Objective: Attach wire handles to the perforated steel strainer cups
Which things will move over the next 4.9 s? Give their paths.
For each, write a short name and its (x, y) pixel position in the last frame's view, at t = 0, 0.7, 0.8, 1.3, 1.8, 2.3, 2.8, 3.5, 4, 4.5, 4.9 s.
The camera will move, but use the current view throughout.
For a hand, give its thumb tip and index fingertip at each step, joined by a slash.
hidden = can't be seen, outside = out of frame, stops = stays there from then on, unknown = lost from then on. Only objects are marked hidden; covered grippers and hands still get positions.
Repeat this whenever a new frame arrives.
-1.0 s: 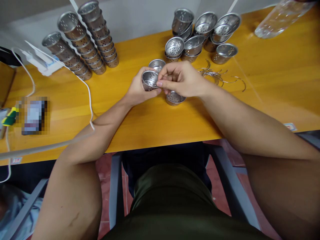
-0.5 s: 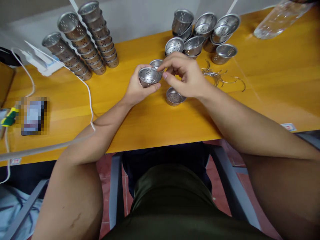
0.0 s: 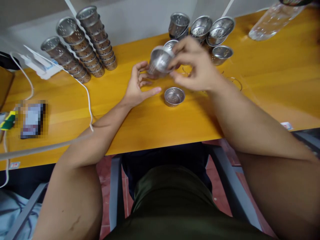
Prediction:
perforated steel strainer cup: (161, 61) (229, 46) stops
perforated steel strainer cup: (151, 72) (155, 69) (154, 72) (152, 79) (150, 75) (149, 74) (149, 74) (151, 74) (152, 79) (153, 80) (154, 81)
curved wire handle: hidden hidden hidden hidden hidden (198, 63) (183, 63) (161, 68) (160, 73) stops
left hand: (155, 89)/(147, 65) (155, 93)/(153, 75) (155, 92)/(152, 76) (153, 91)/(150, 79) (155, 87)/(145, 65) (156, 86)/(145, 67) (152, 88)/(143, 68) (156, 88)/(147, 65) (158, 94)/(149, 70) (162, 93)/(152, 71) (161, 95)/(152, 71)
right hand: (169, 75)/(168, 71) (223, 56)/(231, 50) (222, 57)/(230, 51) (237, 37)/(239, 31) (202, 71)/(200, 74) (203, 63)/(201, 59) (183, 51)/(188, 50) (157, 70)/(162, 70) (152, 76)/(157, 75) stops

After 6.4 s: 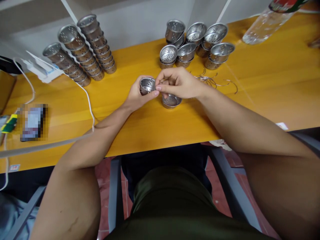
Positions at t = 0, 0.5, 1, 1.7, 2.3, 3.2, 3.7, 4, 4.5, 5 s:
perforated steel strainer cup: (147, 86) (148, 85) (147, 85) (145, 83) (145, 82) (219, 27) stops
perforated steel strainer cup: (171, 101) (171, 101) (171, 101) (171, 101) (171, 101) (171, 101) (171, 101) (166, 95) (158, 90) (156, 86)
left hand: (157, 97)/(153, 80) (158, 97)/(151, 77) (157, 95)/(151, 76) (156, 92)/(148, 74) (155, 94)/(148, 74) (154, 91)/(150, 79) (164, 116)/(167, 84) (165, 109)/(166, 95) (157, 101)/(155, 93) (158, 98)/(150, 74)
right hand: (153, 94)/(157, 87) (153, 90)/(156, 86) (151, 92)/(155, 87) (152, 95)/(151, 88) (151, 94)/(152, 90) (211, 41)/(218, 34) (197, 64)/(193, 64) (185, 80)/(183, 79) (179, 82)/(180, 80) (179, 77)/(178, 75)

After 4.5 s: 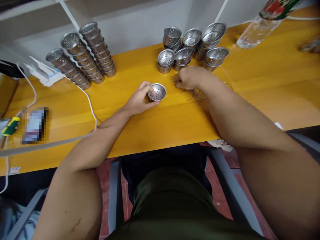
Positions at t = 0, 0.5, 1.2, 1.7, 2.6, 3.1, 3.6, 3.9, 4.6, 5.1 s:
perforated steel strainer cup: (157, 93) (154, 89) (148, 85) (151, 87) (148, 88) (153, 85) (153, 87) (153, 86) (153, 88) (151, 89)
curved wire handle: hidden (174, 78) (165, 69) (159, 80) (156, 82) (162, 81) (161, 78) (163, 82) (156, 82) (155, 83)
left hand: (156, 103)/(153, 95) (157, 101)/(149, 77) (155, 95)/(145, 78) (155, 96)/(149, 80) (155, 102)/(147, 80) (154, 99)/(150, 80) (153, 102)/(148, 80) (153, 101)/(149, 82) (157, 103)/(152, 81) (156, 101)/(152, 83)
right hand: (177, 85)/(178, 82) (176, 80)/(176, 78) (159, 71)/(165, 70) (151, 82)/(156, 83) (146, 84)/(153, 82) (149, 81)/(157, 79) (151, 76)/(155, 75) (149, 81)/(156, 81) (150, 84)/(155, 82) (149, 88)/(154, 83)

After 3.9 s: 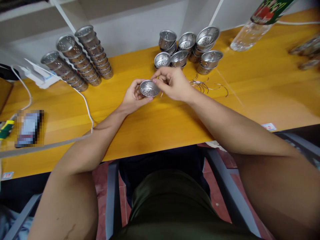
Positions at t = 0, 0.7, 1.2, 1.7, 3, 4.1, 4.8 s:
perforated steel strainer cup: (149, 89) (149, 90) (147, 91) (142, 90) (143, 89) (218, 18) (178, 54)
curved wire handle: (159, 84) (153, 84) (151, 85) (149, 89) (145, 85) hidden hidden
left hand: (150, 103)/(146, 84) (154, 105)/(149, 83) (153, 102)/(149, 85) (151, 98)/(145, 87) (151, 95)/(145, 84) (147, 90)/(145, 82) (146, 86)/(147, 85)
right hand: (146, 83)/(152, 83) (147, 86)/(151, 84) (146, 89)/(150, 85) (148, 97)/(150, 91) (147, 87)/(151, 81) (212, 41)/(205, 34) (179, 63)/(175, 57)

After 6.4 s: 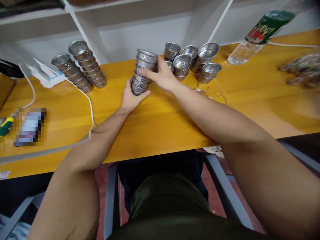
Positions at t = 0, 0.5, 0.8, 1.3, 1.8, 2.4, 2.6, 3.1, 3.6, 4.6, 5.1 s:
stack of steel strainer cups: (143, 72) (152, 75) (158, 73) (170, 74) (155, 82) (148, 70) stops
perforated steel strainer cup: hidden hidden hidden (140, 83) (131, 79) (132, 78) (141, 79) (154, 93) (162, 86) (168, 104) (168, 104)
perforated steel strainer cup: hidden hidden hidden hidden hidden hidden hidden hidden (149, 93) (155, 93) (161, 79)
perforated steel strainer cup: hidden hidden hidden hidden hidden hidden hidden hidden (145, 98) (148, 97) (147, 92)
left hand: (150, 92)/(136, 80) (151, 99)/(145, 90) (154, 102)/(149, 94) (150, 95)/(137, 80) (145, 85)/(128, 76) (142, 87)/(126, 73) (148, 93)/(133, 75) (157, 108)/(151, 91) (157, 105)/(151, 90) (157, 106)/(154, 86) (157, 101)/(149, 84)
right hand: (138, 71)/(143, 60) (148, 76)/(148, 65) (156, 75)/(152, 64) (158, 82)/(164, 61) (148, 92)/(153, 69) (150, 102)/(149, 92) (153, 94)/(150, 83) (145, 96)/(145, 87) (154, 95)/(150, 81) (148, 100)/(148, 87) (155, 92)/(154, 72)

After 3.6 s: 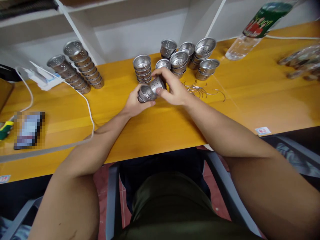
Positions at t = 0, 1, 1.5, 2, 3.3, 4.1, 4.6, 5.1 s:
perforated steel strainer cup: (158, 85) (165, 102) stops
perforated steel strainer cup: (146, 93) (153, 92) (158, 78) (167, 84) stops
perforated steel strainer cup: (142, 97) (146, 96) (144, 91) (142, 87) (149, 93) (146, 92) stops
left hand: (155, 104)/(148, 89) (155, 105)/(152, 85) (155, 100)/(146, 83) (148, 97)/(140, 81) (153, 104)/(147, 86) (149, 101)/(144, 86) stops
right hand: (150, 94)/(146, 80) (145, 99)/(145, 86) (151, 91)/(150, 71) (159, 92)/(159, 79) (180, 85)/(181, 87) (172, 85)/(178, 86) (178, 91)/(180, 88) (174, 80)/(178, 81)

